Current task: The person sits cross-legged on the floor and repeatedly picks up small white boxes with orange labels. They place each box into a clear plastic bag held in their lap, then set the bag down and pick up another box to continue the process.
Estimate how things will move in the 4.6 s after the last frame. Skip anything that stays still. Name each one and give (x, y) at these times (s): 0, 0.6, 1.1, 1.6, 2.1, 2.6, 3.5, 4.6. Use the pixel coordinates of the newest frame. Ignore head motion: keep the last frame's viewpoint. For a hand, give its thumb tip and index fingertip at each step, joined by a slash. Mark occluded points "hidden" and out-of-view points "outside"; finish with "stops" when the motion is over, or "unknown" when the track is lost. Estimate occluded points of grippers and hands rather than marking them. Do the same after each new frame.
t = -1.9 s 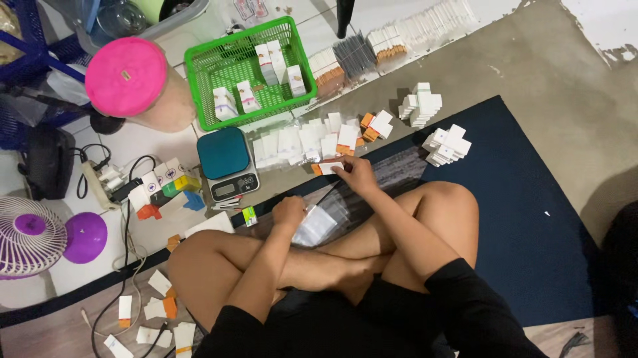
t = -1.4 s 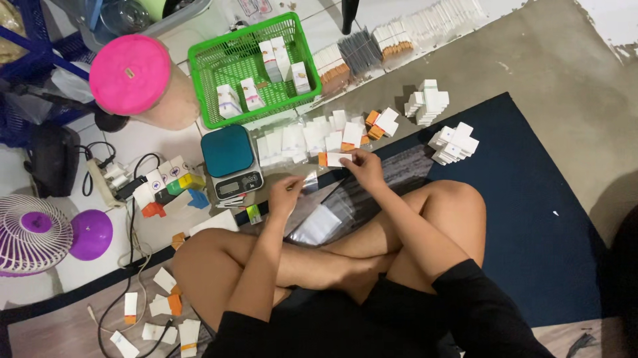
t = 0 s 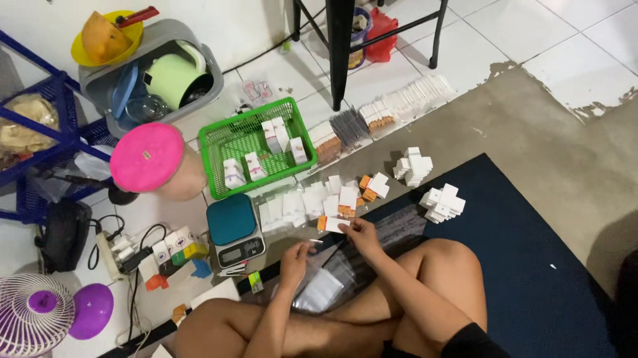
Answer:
white packet with orange end: (333, 225) (332, 221) (336, 216) (337, 216) (335, 217) (331, 227) (327, 251) (327, 249)
small clear plastic bag: (310, 254) (309, 251) (312, 251) (314, 247) (314, 244) (317, 246) (322, 256) (326, 251)
left hand: (306, 247)/(312, 248) (312, 246)/(309, 246) (306, 238)/(309, 238) (308, 236)/(307, 235) (308, 235)/(310, 236) (312, 235)/(317, 239) (323, 249)/(319, 248) (325, 256)/(324, 255)
right hand: (340, 227)/(345, 229) (340, 223)/(343, 225) (343, 217)/(345, 216) (344, 215)/(347, 215) (344, 214)/(347, 216) (340, 225)/(341, 221) (335, 244)/(336, 239) (336, 244)/(338, 239)

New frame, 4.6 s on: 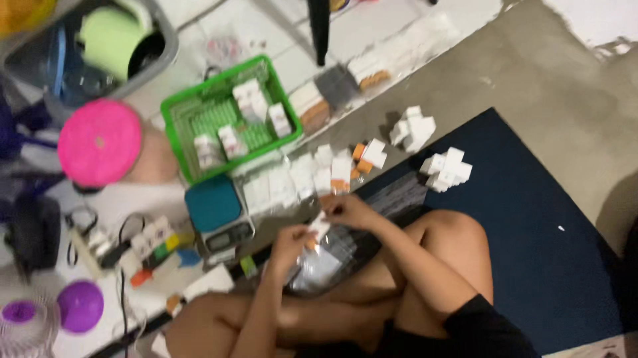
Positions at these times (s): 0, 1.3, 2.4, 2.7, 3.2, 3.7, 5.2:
white packet with orange end: (316, 231) (311, 235) (326, 186) stops
small clear plastic bag: (315, 234) (310, 230) (326, 183) stops
small clear plastic bag: hidden hidden (314, 258) (307, 258) (311, 243) stops
left hand: (315, 237)/(314, 235) (303, 225)/(302, 224) (315, 261)/(305, 257) (296, 256)/(297, 258) (306, 243)/(306, 240) (308, 234)/(305, 231) (304, 226)/(306, 226)
right hand: (326, 226)/(327, 220) (314, 225)/(317, 222) (338, 188)/(344, 177) (344, 202)/(346, 198) (323, 228)/(320, 226) (319, 226)/(319, 223) (373, 163)/(371, 153)

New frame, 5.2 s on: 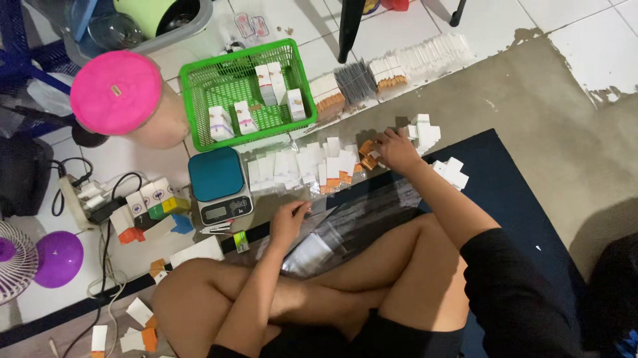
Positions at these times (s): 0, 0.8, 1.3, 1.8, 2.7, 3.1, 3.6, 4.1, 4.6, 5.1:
white packet with orange end: (377, 150) (375, 150) (369, 197) (361, 202) (361, 203) (357, 199) (360, 194) (357, 196) (355, 200) (350, 188)
left hand: (308, 205)/(309, 206) (303, 204)/(304, 206) (305, 213)/(305, 213) (305, 216)/(305, 218) (297, 209)/(298, 208) (301, 209)/(302, 211) (302, 211)/(303, 212) (306, 211)/(307, 212) (306, 206)/(307, 205) (312, 200)/(312, 197)
right hand: (381, 158)/(380, 148) (380, 161)/(378, 154) (368, 199)/(370, 195) (363, 207)/(363, 204) (363, 206)/(362, 201) (358, 199)/(358, 195) (367, 199)/(368, 194) (367, 203)/(366, 197) (363, 203)/(363, 199) (360, 191)/(360, 186)

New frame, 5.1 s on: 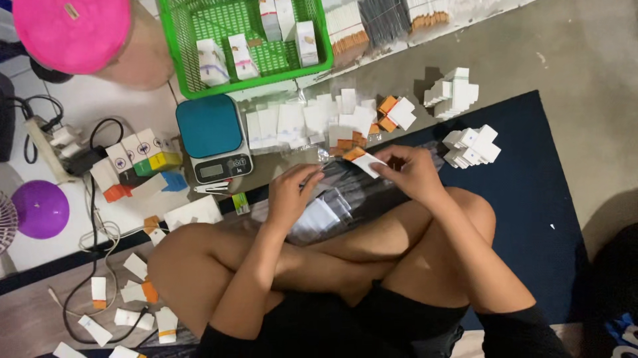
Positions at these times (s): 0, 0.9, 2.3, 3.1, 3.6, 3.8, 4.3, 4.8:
white packet with orange end: (365, 162) (352, 173) (330, 187) (330, 187) (338, 184) (354, 163) (338, 126) (338, 126)
small clear plastic bag: (321, 183) (324, 184) (328, 190) (330, 185) (340, 179) (354, 160) (339, 124) (339, 124)
left hand: (321, 177)/(321, 171) (323, 182)/(324, 178) (322, 179)/(322, 172) (320, 182)/(313, 167) (329, 188)/(327, 182) (321, 182)/(316, 174) (310, 207)/(302, 204) (302, 200)/(297, 196)
right hand: (377, 166)/(378, 161) (366, 176)/(363, 170) (340, 184)/(342, 177) (336, 188)/(339, 189) (338, 192)/(339, 191) (354, 172)/(356, 173) (368, 143)/(372, 138) (398, 116)/(409, 103)

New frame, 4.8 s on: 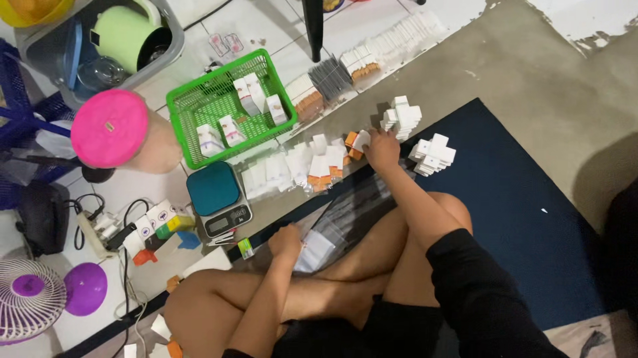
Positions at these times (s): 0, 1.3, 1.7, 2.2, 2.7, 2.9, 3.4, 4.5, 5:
white packet with orange end: (360, 144) (337, 174) (336, 207) (328, 207) (329, 190) (328, 195) (332, 199) (325, 207) (328, 204)
small clear plastic bag: (308, 242) (309, 217) (303, 224) (301, 224) (298, 224) (295, 223) (299, 221) (300, 227) (304, 225)
left hand: (301, 240)/(295, 237) (298, 217)/(298, 217) (294, 218)/(294, 213) (293, 215)/(294, 215) (288, 211)/(294, 210) (286, 212)/(292, 214) (295, 215)/(293, 212) (303, 219)/(301, 213) (306, 220)/(301, 211)
right hand: (363, 148)/(370, 135) (347, 172)/(348, 167) (347, 211)/(344, 203) (339, 211)/(337, 206) (334, 193)/(335, 189) (334, 199)/(333, 193) (338, 200)/(339, 194) (336, 209)/(336, 202) (336, 209)/(339, 203)

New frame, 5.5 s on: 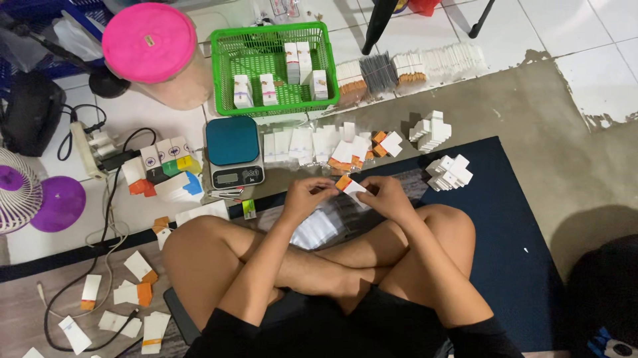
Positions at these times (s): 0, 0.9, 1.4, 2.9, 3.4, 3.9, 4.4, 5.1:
white packet with orange end: (352, 188) (338, 207) (322, 216) (346, 195) (335, 153) stops
small clear plastic bag: (329, 196) (333, 211) (321, 217) (347, 192) (336, 151) stops
small clear plastic bag: hidden hidden hidden hidden (317, 220) (323, 209) (322, 204) (328, 195)
left hand: (335, 191)/(332, 183) (337, 196)/(337, 193) (333, 194)/(334, 193) (330, 196)/(323, 191) (312, 221)/(306, 209) (320, 212)/(316, 204) (325, 199)/(322, 199) (322, 183)/(321, 185)
right hand: (360, 194)/(362, 190) (352, 198)/(352, 190) (340, 202)/(338, 202) (340, 196)/(341, 196) (348, 169)/(353, 166) (328, 211)/(330, 203) (334, 196)/(333, 194) (393, 147)/(388, 139)

